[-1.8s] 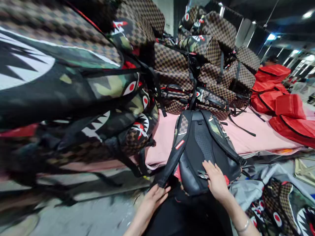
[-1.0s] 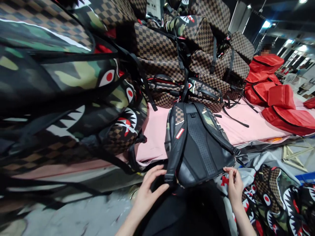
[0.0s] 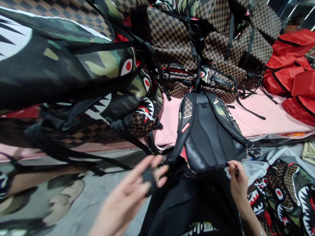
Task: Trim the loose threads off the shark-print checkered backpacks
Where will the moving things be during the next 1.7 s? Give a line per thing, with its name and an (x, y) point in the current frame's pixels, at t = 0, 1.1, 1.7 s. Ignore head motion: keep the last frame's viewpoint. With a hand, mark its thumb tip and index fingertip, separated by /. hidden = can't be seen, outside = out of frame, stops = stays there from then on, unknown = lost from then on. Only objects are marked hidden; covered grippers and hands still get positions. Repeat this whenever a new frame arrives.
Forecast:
thread snips with red tag: (235, 170) (199, 180) (205, 175)
left hand: (150, 178)/(152, 157) (193, 186)/(191, 164) (190, 185)/(192, 163)
right hand: (232, 165)/(229, 163) (201, 182)/(198, 178) (204, 181)/(202, 172)

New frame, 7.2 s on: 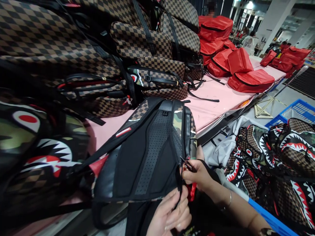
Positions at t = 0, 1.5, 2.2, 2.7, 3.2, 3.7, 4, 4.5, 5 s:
thread snips with red tag: (188, 165) (183, 181) (189, 177) (192, 157) (190, 161) (190, 171) (191, 178) (200, 164) (194, 165)
left hand: (179, 190)/(183, 197) (169, 194)/(168, 182) (159, 197)/(160, 190) (165, 165)/(165, 168) (175, 132)/(171, 135) (157, 167)/(158, 161) (135, 196)/(137, 187) (185, 177)/(185, 171) (176, 173)/(177, 178)
right hand: (181, 172)/(183, 172) (183, 187)/(181, 181) (189, 182)/(188, 177) (185, 161)/(186, 158) (183, 167)/(184, 166) unknown

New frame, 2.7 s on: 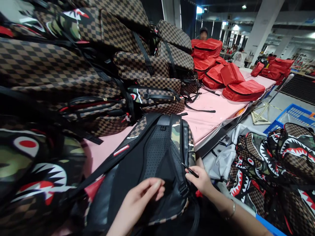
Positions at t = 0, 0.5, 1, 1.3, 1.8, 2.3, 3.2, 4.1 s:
thread snips with red tag: (190, 171) (188, 176) (190, 187) (190, 195) (199, 178) (192, 180) (195, 169) (215, 174)
left hand: (163, 183)/(163, 185) (173, 146)/(169, 150) (155, 185)/(156, 178) (131, 220)/(133, 210) (184, 194)/(184, 188) (174, 191)/(175, 196) (186, 182)/(182, 171) (195, 175)/(197, 177)
right hand: (184, 177)/(185, 173) (181, 183)/(183, 182) unknown

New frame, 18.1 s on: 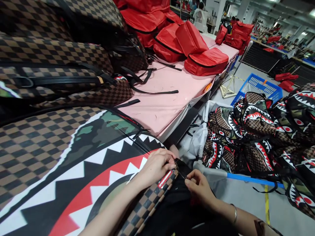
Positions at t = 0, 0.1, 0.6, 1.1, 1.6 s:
shark-print checkered backpack: (84, 174) (83, 175) (89, 172) (106, 162) (63, 193)
thread snips with red tag: (187, 178) (186, 179) (180, 176) (183, 177) (169, 195)
left hand: (175, 165)/(172, 170) (175, 164)/(173, 169) (176, 163)/(173, 168) (131, 168)/(130, 154) (154, 185)/(156, 189)
right hand: (185, 182)/(188, 181) (184, 182)/(187, 181) (177, 179)/(181, 180) (185, 178)/(180, 185) (175, 193)/(173, 207)

